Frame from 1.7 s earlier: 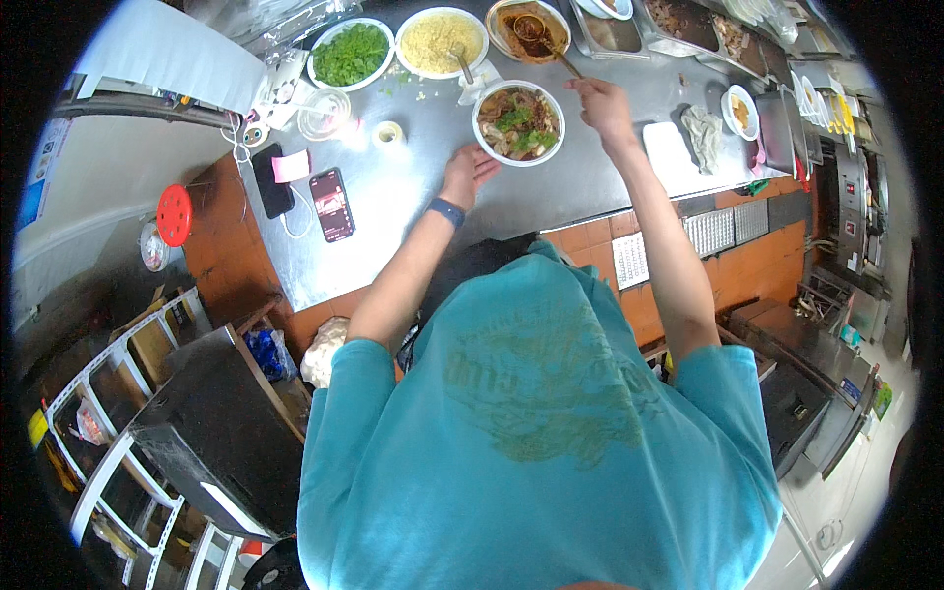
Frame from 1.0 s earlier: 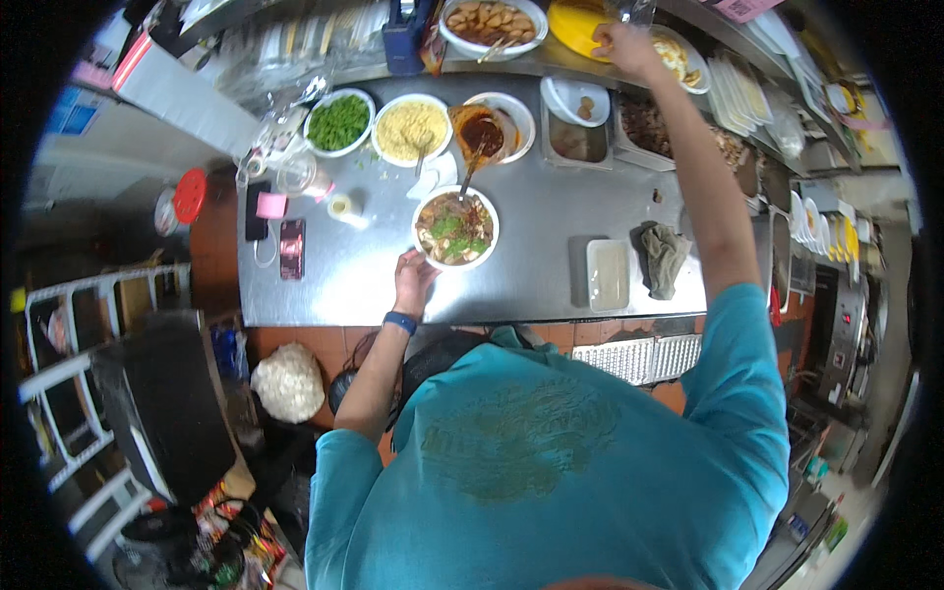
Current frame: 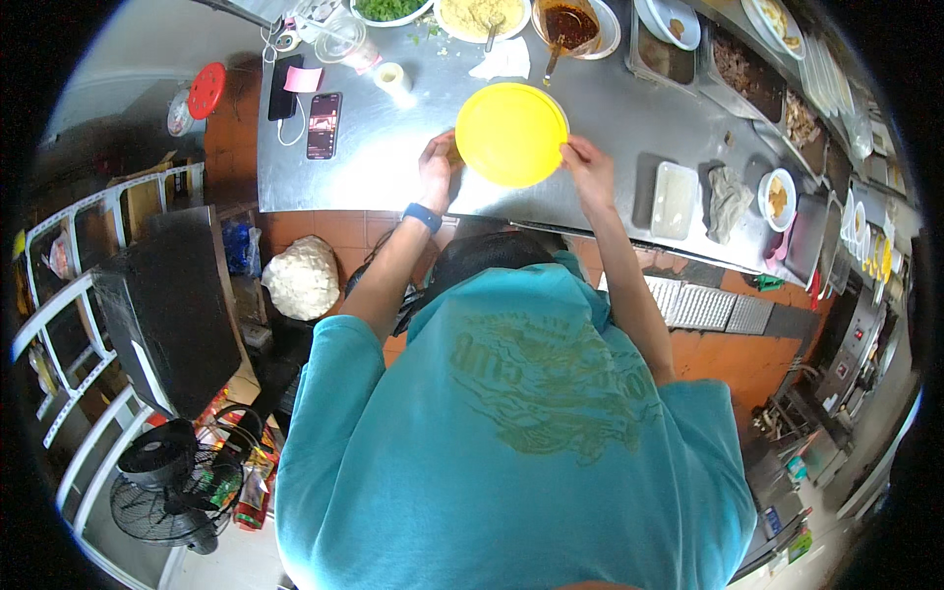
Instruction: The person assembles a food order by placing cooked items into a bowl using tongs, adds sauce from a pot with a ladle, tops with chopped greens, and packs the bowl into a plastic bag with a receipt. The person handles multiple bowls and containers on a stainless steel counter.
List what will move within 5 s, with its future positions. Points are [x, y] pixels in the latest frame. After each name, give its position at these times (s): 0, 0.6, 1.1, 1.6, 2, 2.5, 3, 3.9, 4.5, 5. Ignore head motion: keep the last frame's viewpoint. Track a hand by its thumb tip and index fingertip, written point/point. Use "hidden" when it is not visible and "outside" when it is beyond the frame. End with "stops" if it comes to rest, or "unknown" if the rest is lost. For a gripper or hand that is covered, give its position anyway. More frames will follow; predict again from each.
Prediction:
white bowl of meat and greens: [506, 142] [521, 135] [524, 138] [524, 141] [524, 139] [521, 137] [546, 160] [791, 240] hidden hidden
yellow plastic lid: [512, 134] [521, 132] [524, 135] [525, 138] [525, 135] [523, 134] [548, 157] [795, 238] hidden hidden
left hand: [447, 138]/[454, 130] [475, 133]/[478, 123] [487, 112]/[489, 106] [498, 100]/[496, 103] [494, 157]/[493, 140] [501, 160]/[489, 146] [525, 170]/[520, 155] [794, 228]/[788, 216] unknown
right hand: [571, 151]/[568, 141] [568, 139]/[567, 133] [557, 112]/[553, 110] [541, 100]/[545, 105] [554, 171]/[553, 155] [611, 127]/[617, 125] unknown

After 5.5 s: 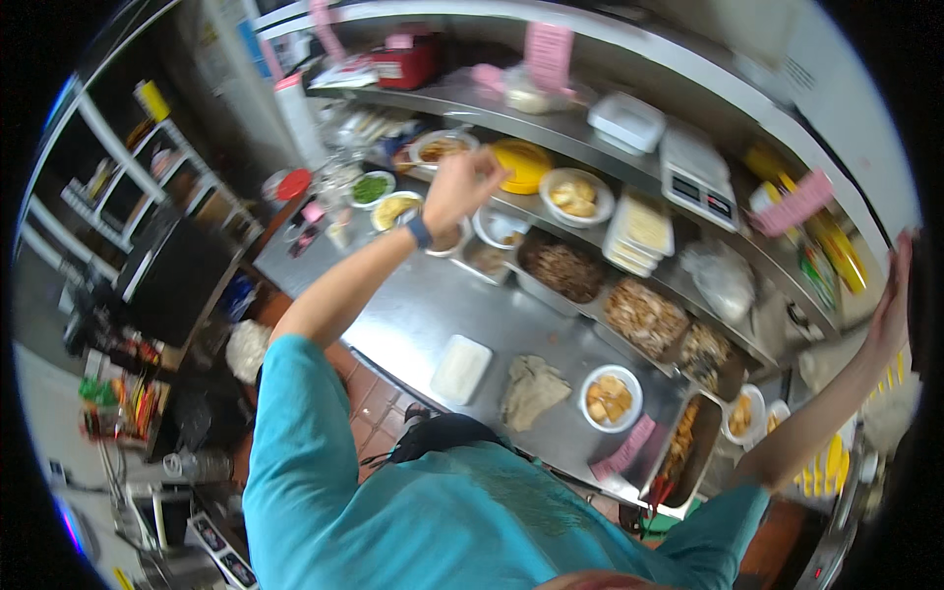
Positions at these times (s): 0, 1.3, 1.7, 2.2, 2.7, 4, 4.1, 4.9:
pink order receipt: [400, 41] [304, 204] [308, 195] [347, 210] [749, 217] [250, 44] [250, 44] hidden
black microwave door: outside outside outside outside outside [263, 22] [259, 23] [283, 22]
long pink order receipt: hidden hidden hidden hidden hidden outside outside [294, 24]
left hand: [506, 172]/[494, 174] [322, 217]/[323, 189] [326, 213]/[326, 179] [356, 239]/[368, 205] [400, 315]/[415, 306] [198, 76]/[207, 45] [188, 81]/[202, 52] [331, 102]/[339, 93]

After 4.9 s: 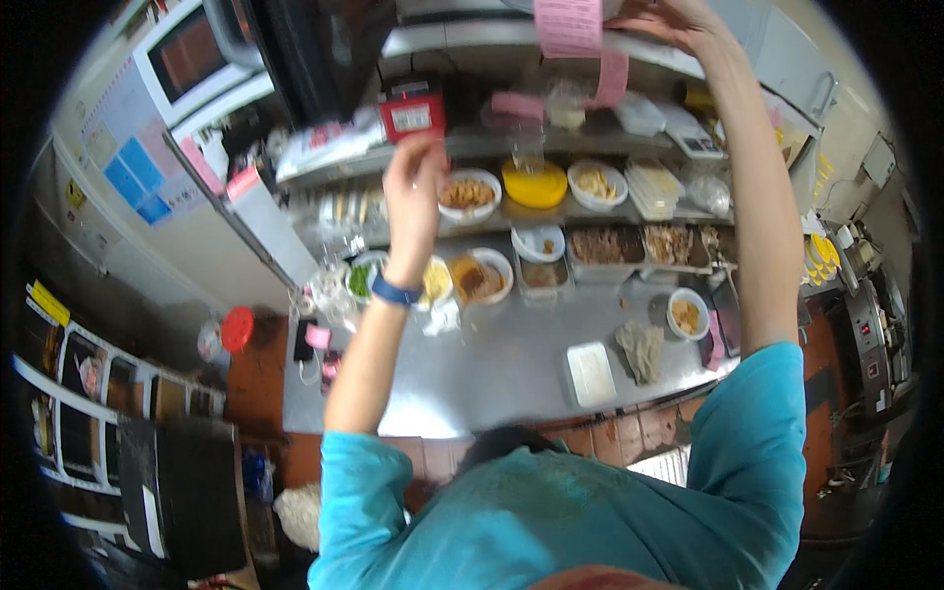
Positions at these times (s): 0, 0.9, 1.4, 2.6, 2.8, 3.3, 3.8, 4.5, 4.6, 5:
takeout bowl with yellow lid: [619, 9] [479, 388] [501, 386] [518, 362] stops
long pink order receipt: [571, 29] [486, 423] [493, 426] [522, 400] [522, 400] [522, 400] [522, 400] [529, 405] [517, 398] [455, 407]
white plastic bag with red print: hidden hidden hidden [317, 169] [373, 317] [458, 413] [443, 413] [436, 377] [434, 375] [444, 378]
left hand: [439, 155]/[439, 142] [448, 403]/[448, 394] [473, 358]/[477, 358] [312, 160]/[308, 150] [396, 332]/[397, 327] [428, 418]/[428, 419] [428, 418]/[439, 401] [475, 410]/[475, 404] [467, 394]/[469, 390] [449, 385]/[457, 386]
right hand: outside [514, 393]/[512, 393] [527, 357]/[527, 359] [549, 375]/[552, 372] [438, 377]/[443, 374] [469, 422]/[464, 409] [459, 429]/[459, 413] [531, 370]/[546, 380] [523, 373]/[537, 379] [474, 387]/[474, 376]

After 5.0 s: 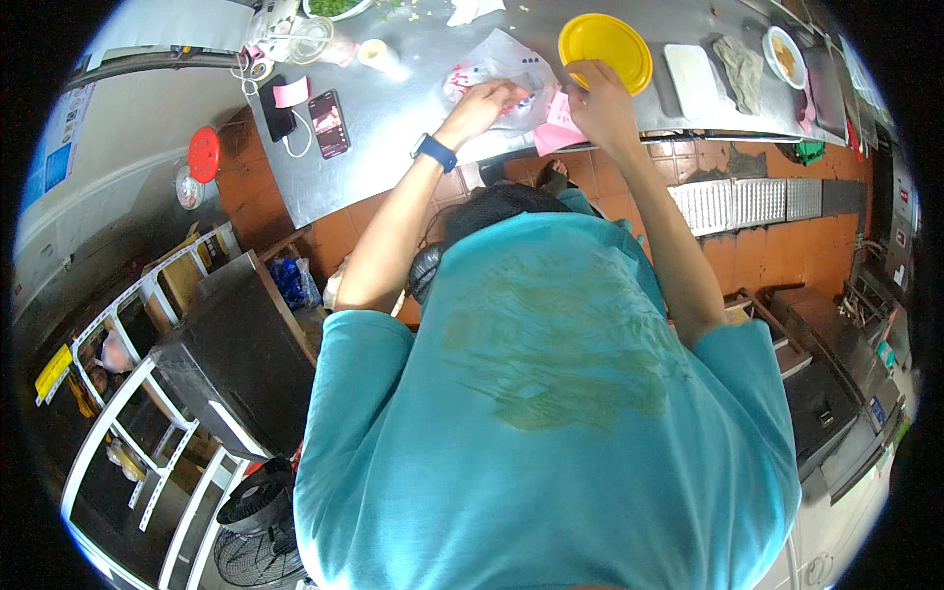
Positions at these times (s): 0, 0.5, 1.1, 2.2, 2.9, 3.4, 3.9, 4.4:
takeout bowl with yellow lid: [605, 55] [605, 55] [610, 58] [495, 91] stops
long pink order receipt: [559, 125] [552, 149] stops
white plastic bag with red print: [501, 81] [524, 108] [522, 100] [509, 114] [508, 104] [507, 98] [516, 102] [510, 105]
rectangular box of rice: [692, 81] [692, 81] [692, 81] [692, 81] [695, 81] [540, 125] [501, 92] [483, 91]
left hand: [508, 89]/[517, 89] [500, 114]/[514, 75] [497, 130]/[497, 94] [472, 110]/[461, 102] [425, 81]/[422, 69] [469, 163]/[482, 152] [480, 115]/[471, 109] outside
right hand: [554, 89]/[551, 74] [556, 104]/[546, 66] [639, 90]/[633, 87] [576, 98]/[573, 78] [679, 90]/[717, 89] [581, 130]/[565, 107] [532, 121]/[541, 103] [563, 121]/[569, 118]

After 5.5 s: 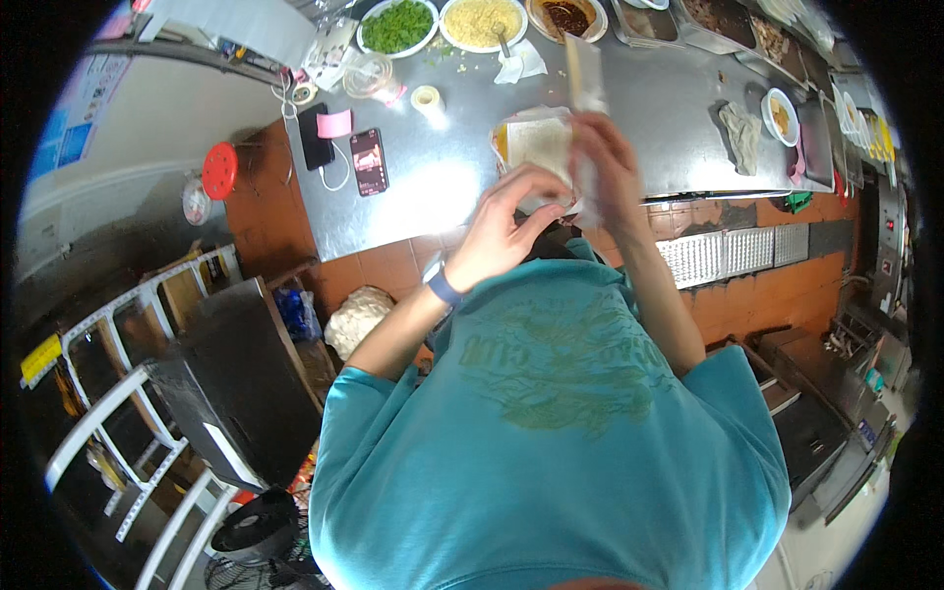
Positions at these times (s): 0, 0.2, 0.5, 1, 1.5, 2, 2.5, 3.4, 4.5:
white plastic bag with red print: [537, 159] [549, 164] [548, 152] [548, 151] [570, 204] [549, 166] [538, 179] [511, 174] [490, 171]
wrapped utensil packet: [587, 118] [586, 198] [527, 148] [547, 129] hidden hidden hidden hidden hidden
left hand: [551, 211]/[555, 185] [530, 210]/[546, 194] [519, 216]/[520, 203] [571, 164]/[556, 161] [553, 156]/[545, 152] [511, 127]/[493, 123] [504, 138]/[522, 145] [509, 127]/[519, 125] outside
right hand: [586, 135]/[574, 120] [593, 180]/[577, 175] [553, 155]/[563, 120] [583, 237]/[582, 228] [587, 263]/[580, 258] [582, 155]/[610, 144] [555, 149]/[545, 132] [523, 137]/[512, 110] unknown

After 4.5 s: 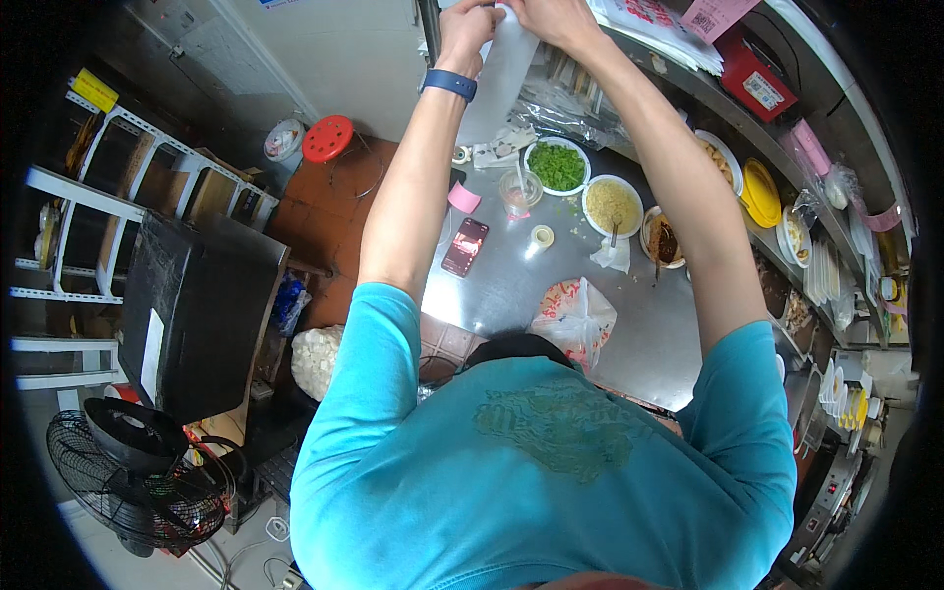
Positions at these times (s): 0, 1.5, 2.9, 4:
white plastic bag with red print: [574, 320] [578, 327] [332, 246] hidden
red and white seal sticker: [499, 9] [580, 294] hidden hidden
left hand: [492, 3]/[499, 3] [570, 300]/[577, 293] [351, 248]/[357, 224] [329, 345]/[334, 352]
right hand: outside [588, 300]/[589, 294] [372, 238]/[365, 232] [115, 191]/[117, 192]

